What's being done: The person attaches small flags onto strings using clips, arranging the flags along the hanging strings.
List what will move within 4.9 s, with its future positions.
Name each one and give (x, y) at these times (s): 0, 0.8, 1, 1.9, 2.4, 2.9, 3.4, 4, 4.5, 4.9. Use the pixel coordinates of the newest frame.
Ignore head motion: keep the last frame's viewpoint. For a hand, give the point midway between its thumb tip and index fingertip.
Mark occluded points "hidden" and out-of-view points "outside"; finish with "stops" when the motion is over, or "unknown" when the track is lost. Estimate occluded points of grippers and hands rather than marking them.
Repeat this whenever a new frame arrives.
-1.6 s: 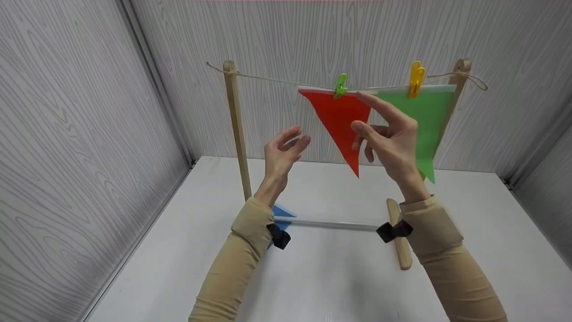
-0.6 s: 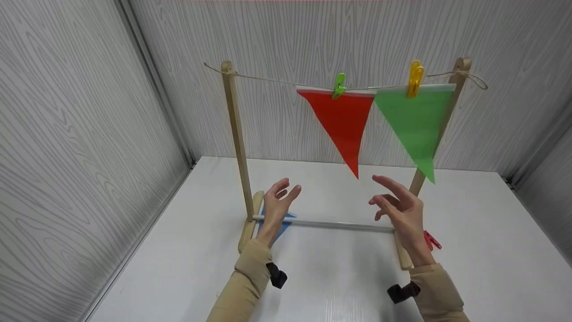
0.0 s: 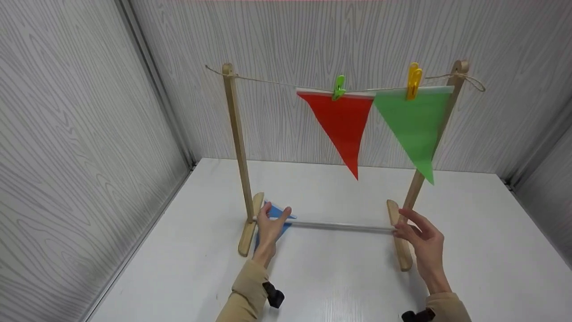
blue triangular flag: (277, 223) (277, 223) (277, 223) (276, 225) (280, 234) (282, 235) (282, 246) (282, 251) (279, 253) (275, 254)
left hand: (275, 202) (269, 219) (270, 220) (273, 228) (277, 229) (281, 228) (278, 230) stops
right hand: (399, 213) (426, 224) (430, 225) (433, 242) stops

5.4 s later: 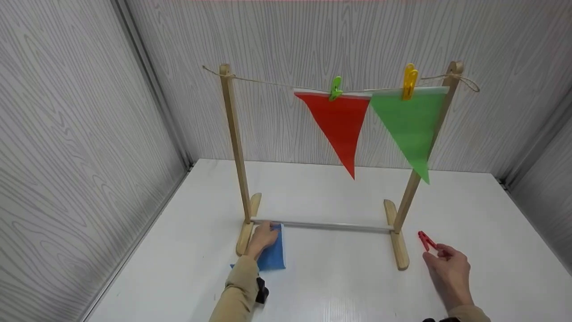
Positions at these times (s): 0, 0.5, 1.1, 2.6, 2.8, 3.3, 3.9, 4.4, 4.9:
blue triangular flag: (269, 254) (271, 254) (271, 251) (303, 230) (304, 229) (304, 227) (297, 225) (295, 221) (293, 216)
red clothespin: (427, 241) (427, 241) (427, 241) (427, 241) (427, 241) (427, 240) (428, 236) (422, 230) (420, 224)
left hand: (272, 224) (276, 225) (276, 220) (275, 212) (276, 213) (274, 210) (268, 206) (265, 204) (261, 199)
right hand: (427, 246) (427, 246) (426, 246) (426, 244) (426, 243) (427, 242) (427, 236) (425, 228) (421, 222)

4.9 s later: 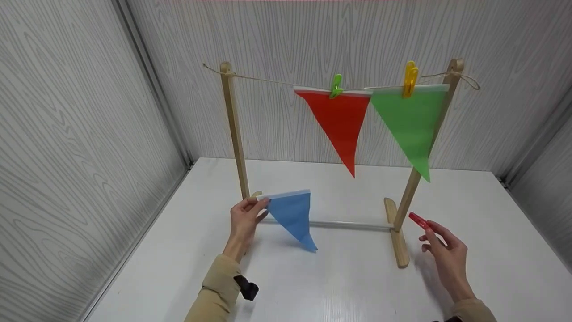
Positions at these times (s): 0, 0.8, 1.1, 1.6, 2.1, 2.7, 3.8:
blue triangular flag: (293, 214) (290, 204) (288, 199) (285, 189) (283, 179) (280, 168) (276, 146)
red clothespin: (420, 222) (409, 207) (404, 202) (388, 187) (378, 172) (368, 151) (342, 108)
left hand: (262, 197) (256, 186) (253, 182) (250, 173) (248, 161) (243, 147) (237, 120)
right hand: (422, 220) (414, 207) (410, 203) (395, 188) (384, 172) (373, 149) (351, 102)

